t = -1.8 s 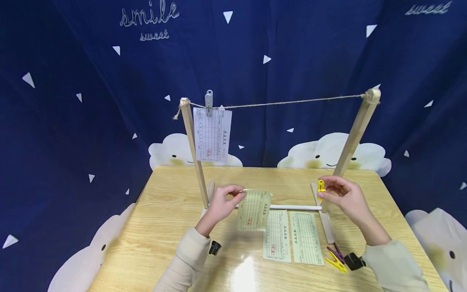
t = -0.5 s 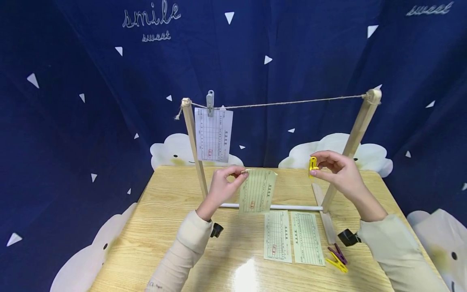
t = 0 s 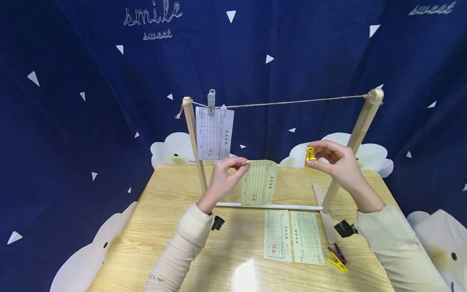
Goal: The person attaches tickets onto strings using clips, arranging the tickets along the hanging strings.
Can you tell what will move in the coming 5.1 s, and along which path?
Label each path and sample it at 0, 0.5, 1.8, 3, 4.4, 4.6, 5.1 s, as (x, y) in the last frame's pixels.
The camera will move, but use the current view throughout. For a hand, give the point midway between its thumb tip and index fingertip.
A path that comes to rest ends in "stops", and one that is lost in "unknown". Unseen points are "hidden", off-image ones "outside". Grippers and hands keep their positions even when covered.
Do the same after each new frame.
green paper ticket with red stamp: (259, 183) (256, 175) (251, 148) (252, 141) stops
yellow clip: (309, 157) (305, 148) (288, 115) (263, 91) (251, 103) stops
left hand: (250, 165) (245, 155) (236, 124) (237, 117) stops
right hand: (310, 155) (306, 148) (290, 111) (265, 86) (252, 97) (252, 96) (261, 96)

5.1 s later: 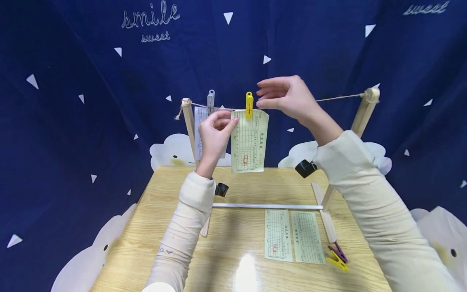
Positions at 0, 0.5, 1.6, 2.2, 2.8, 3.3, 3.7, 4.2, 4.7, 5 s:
left hand: (236, 117) (233, 131) (224, 162) (241, 178) (252, 188) (260, 199) (263, 203) (264, 208) (265, 209) (266, 212)
right hand: (259, 96) (277, 121) (306, 161) (316, 179) (325, 190) (329, 203) (330, 212) (333, 221) (334, 230) (337, 235)

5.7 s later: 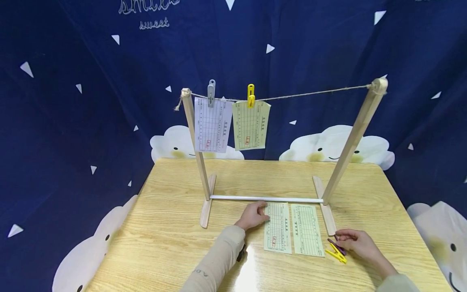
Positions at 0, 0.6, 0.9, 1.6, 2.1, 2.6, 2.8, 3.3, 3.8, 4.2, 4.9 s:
green paper ticket with red stamp: (277, 227) (276, 231) (275, 233) (274, 236) (271, 238) (267, 241) (264, 239) (265, 235) (264, 234) stops
purple clip: (339, 247) (338, 246) (340, 247) (344, 248) (348, 243) (350, 243) (351, 248) (348, 241) (347, 234) (349, 230) (345, 223)
left hand: (270, 211) (267, 214) (267, 215) (268, 215) (267, 219) (267, 221) (267, 219) (266, 211) stops
right hand: (337, 238) (336, 240) (339, 241) (345, 240) (345, 240) (345, 239) (347, 238) (348, 231) (348, 225) (350, 219) (348, 214)

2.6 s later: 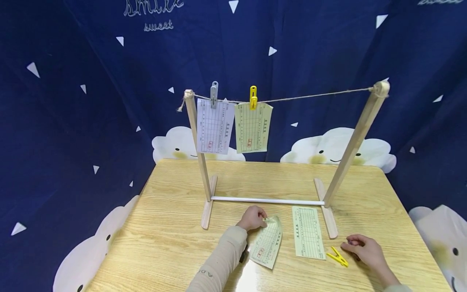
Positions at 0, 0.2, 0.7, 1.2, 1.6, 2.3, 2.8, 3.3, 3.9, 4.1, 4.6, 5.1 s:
green paper ticket with red stamp: (268, 243) (265, 241) (266, 236) (265, 236) (265, 236) (265, 232) (267, 224) (270, 215) (274, 207) (276, 204) (280, 196) (281, 188)
purple clip: (351, 246) (353, 251) (349, 243) (349, 236) (350, 233) (346, 226) (344, 213) (343, 201) (342, 191) (341, 186) (335, 172) (329, 162)
left hand: (267, 222) (268, 221) (267, 213) (266, 216) (265, 216) (266, 215) (267, 210) (269, 203) (269, 195) (270, 192) (273, 186) (272, 179)
right hand: (346, 242) (348, 240) (349, 234) (349, 228) (352, 222) (350, 217) (347, 208) (342, 197) (343, 186) (341, 181) (334, 170) (330, 159)

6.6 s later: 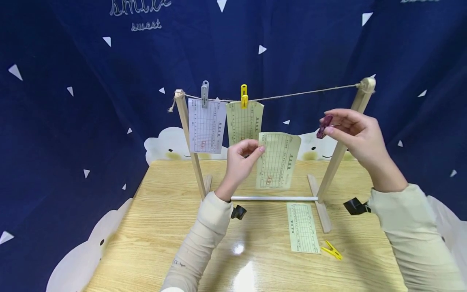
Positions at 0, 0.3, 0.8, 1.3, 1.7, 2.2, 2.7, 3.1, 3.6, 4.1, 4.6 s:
green paper ticket with red stamp: (277, 161) (279, 153) (283, 141) (283, 137) (284, 134) (285, 132) stops
purple clip: (324, 127) (323, 122) (323, 108) (311, 93) (300, 88) (294, 83) (287, 91) (285, 97) (285, 99) (284, 98) (284, 95)
left hand: (265, 148) (266, 140) (270, 128) (271, 124) (272, 121) (272, 118) stops
right hand: (327, 123) (327, 117) (327, 102) (316, 88) (304, 81) (297, 75) (288, 81) (285, 88) (285, 91) (285, 91) (296, 85)

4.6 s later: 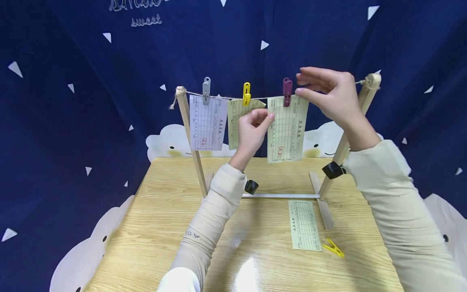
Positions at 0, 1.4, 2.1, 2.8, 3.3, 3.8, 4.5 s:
left hand: (275, 115) (260, 150) (260, 173) (259, 184) (262, 193) (264, 198) (270, 202)
right hand: (300, 82) (317, 140) (320, 163) (328, 181) (332, 194) (337, 206) (339, 223)

